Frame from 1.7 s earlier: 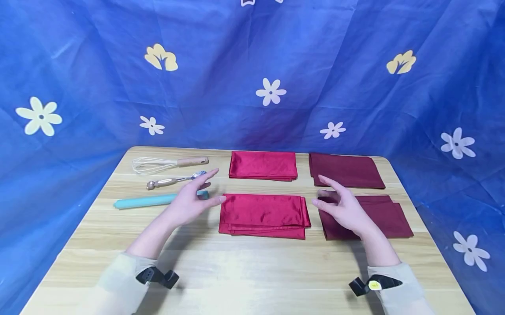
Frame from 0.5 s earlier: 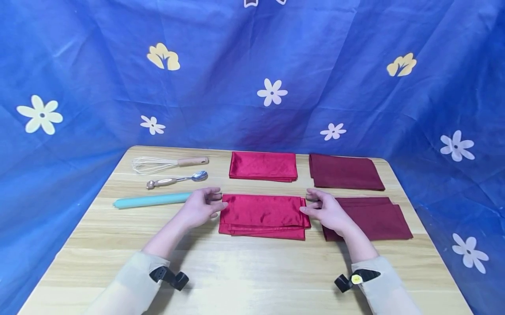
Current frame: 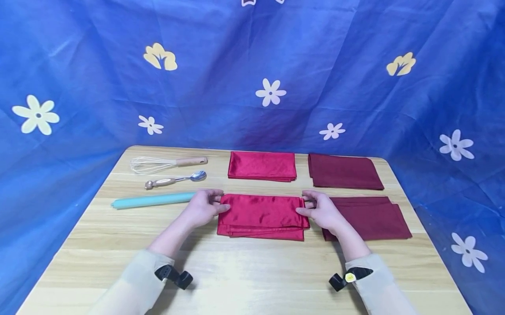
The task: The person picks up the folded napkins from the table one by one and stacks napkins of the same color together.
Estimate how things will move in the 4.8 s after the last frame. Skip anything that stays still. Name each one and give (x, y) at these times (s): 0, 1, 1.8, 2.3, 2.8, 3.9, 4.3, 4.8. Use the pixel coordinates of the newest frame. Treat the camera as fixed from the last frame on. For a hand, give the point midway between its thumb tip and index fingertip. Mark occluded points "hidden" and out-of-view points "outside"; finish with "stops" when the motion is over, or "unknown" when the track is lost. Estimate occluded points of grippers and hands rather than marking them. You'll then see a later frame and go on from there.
folded bright red satin napkin: (263, 216) (264, 220) (264, 218) (265, 212) (266, 202) (267, 178) (266, 170) (266, 162)
left hand: (212, 200) (214, 210) (212, 211) (217, 203) (216, 193) (216, 169) (217, 161) (219, 154)
right hand: (287, 201) (285, 212) (289, 212) (287, 206) (289, 195) (289, 169) (288, 160) (286, 154)

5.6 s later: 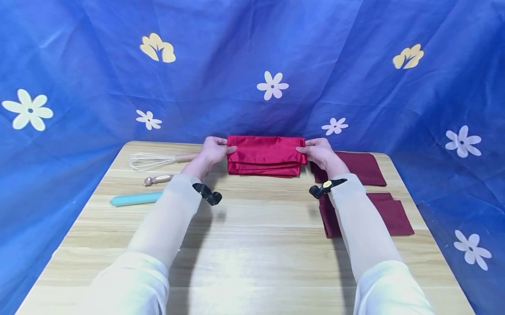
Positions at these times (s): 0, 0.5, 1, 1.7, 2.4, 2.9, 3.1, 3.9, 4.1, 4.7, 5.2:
left hand: (221, 147) (221, 148) (220, 154) (218, 153) (217, 155) (216, 156) (216, 156) (216, 157) (216, 157) (215, 157) (212, 156)
right hand: (284, 147) (282, 151) (281, 154) (280, 155) (281, 156) (282, 157) (282, 157) (283, 159) (283, 159) (284, 158) (291, 159)

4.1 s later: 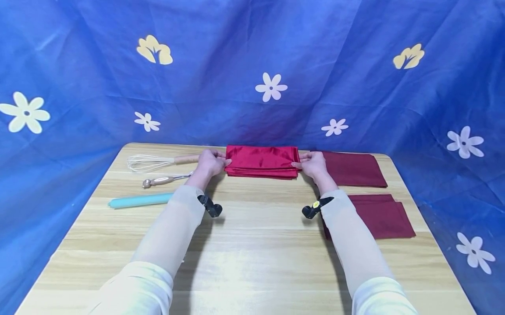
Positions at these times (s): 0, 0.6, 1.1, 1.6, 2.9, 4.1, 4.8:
left hand: (215, 159) (214, 159) (210, 158) (216, 155) (239, 173) (289, 203) (308, 212)
right hand: (283, 161) (283, 160) (290, 161) (302, 162) (342, 178) (384, 196) (388, 205)

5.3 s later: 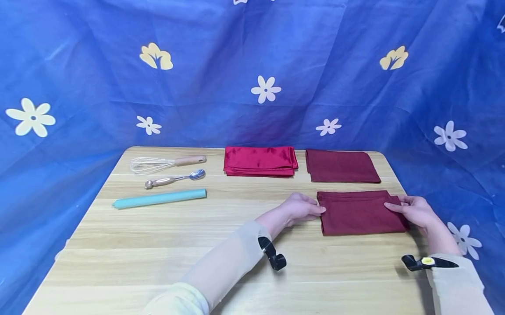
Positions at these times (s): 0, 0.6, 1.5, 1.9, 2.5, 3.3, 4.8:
folded dark burgundy napkin: (361, 213) (364, 213) (364, 213) (363, 204) (360, 187) (351, 171) (346, 169)
left hand: (309, 208) (314, 209) (312, 205) (310, 197) (307, 178) (302, 163) (299, 164)
right hand: (378, 202) (376, 204) (380, 203) (381, 196) (379, 179) (370, 164) (365, 162)

